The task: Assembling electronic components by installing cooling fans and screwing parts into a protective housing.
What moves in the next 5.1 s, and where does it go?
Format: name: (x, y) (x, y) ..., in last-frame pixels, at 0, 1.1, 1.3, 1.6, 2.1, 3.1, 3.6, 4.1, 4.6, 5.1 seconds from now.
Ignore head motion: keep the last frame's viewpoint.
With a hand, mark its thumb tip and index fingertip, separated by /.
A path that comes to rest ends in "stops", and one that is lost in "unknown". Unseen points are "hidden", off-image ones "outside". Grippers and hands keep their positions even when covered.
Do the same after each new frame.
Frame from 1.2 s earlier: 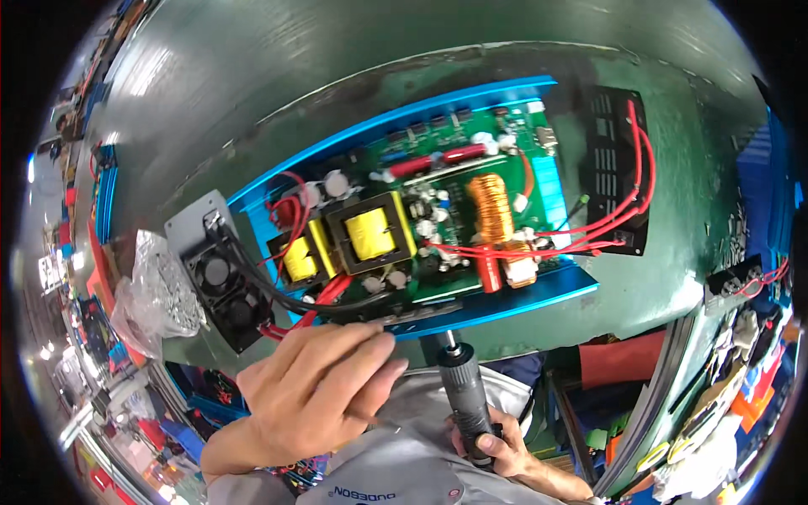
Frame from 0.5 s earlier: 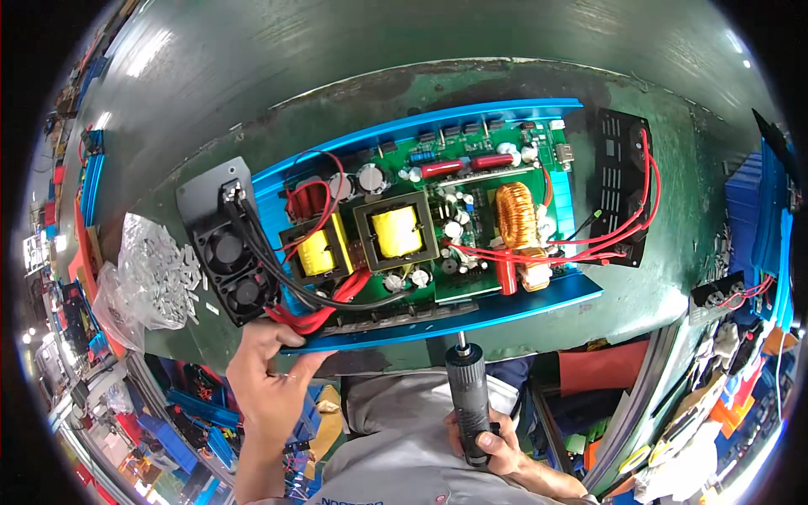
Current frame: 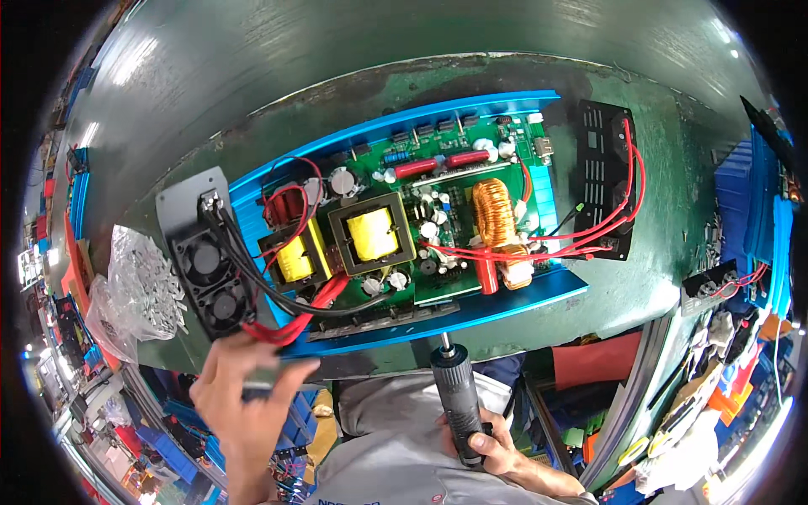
black electric screwdriver: (458, 400) (494, 387) (534, 372) (626, 329) (652, 313) (652, 313) (634, 247) (473, 366) (397, 387) (400, 391)
black end panel with two cooling fans: (206, 256) (206, 256) (206, 256) (206, 256) (255, 251) (210, 256) stops
long thin metal strip: (414, 314) (290, 401) (269, 414) (212, 307) stops
small silver metal clamp piece: hidden (180, 243) (180, 243) (180, 243) (180, 243) (183, 241) hidden hidden hidden (312, 273)
left hand: (307, 365)/(267, 364) (434, 338)/(451, 300) (271, 359)/(257, 346) (234, 323)/(199, 299) (282, 346)/(212, 336) (180, 247)/(175, 234) (194, 271)/(195, 257) (191, 241)/(187, 229) (269, 260)/(269, 245) (282, 274)/(289, 254)
right hand: (466, 442)/(437, 418) (527, 396)/(462, 400) (562, 399)/(516, 376) (622, 352)/(620, 327) (352, 333)/(255, 317) (364, 282)/(252, 105) (623, 286)/(655, 267) (453, 427)/(466, 393) (430, 418)/(418, 388) (439, 408)/(407, 416)

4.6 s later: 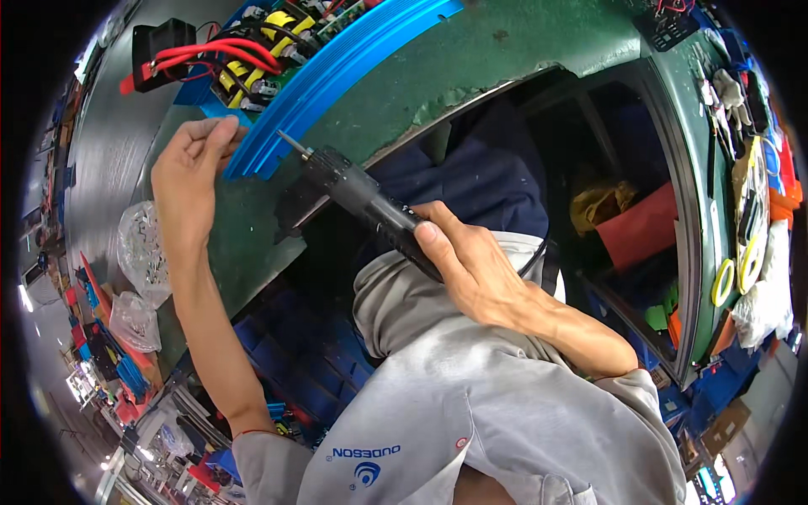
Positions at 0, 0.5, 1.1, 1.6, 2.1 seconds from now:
black electric screwdriver: (375, 210) (379, 211) (374, 209) (369, 207) (408, 239)
left hand: (220, 125)/(224, 126) (231, 131)/(236, 117) (240, 131)/(248, 122) (239, 131)/(247, 124) (258, 144)/(260, 138)
right hand: (421, 225)/(411, 220) (424, 204)/(408, 256) (420, 230)/(414, 218) (414, 221)/(406, 224) (442, 212)/(396, 274)

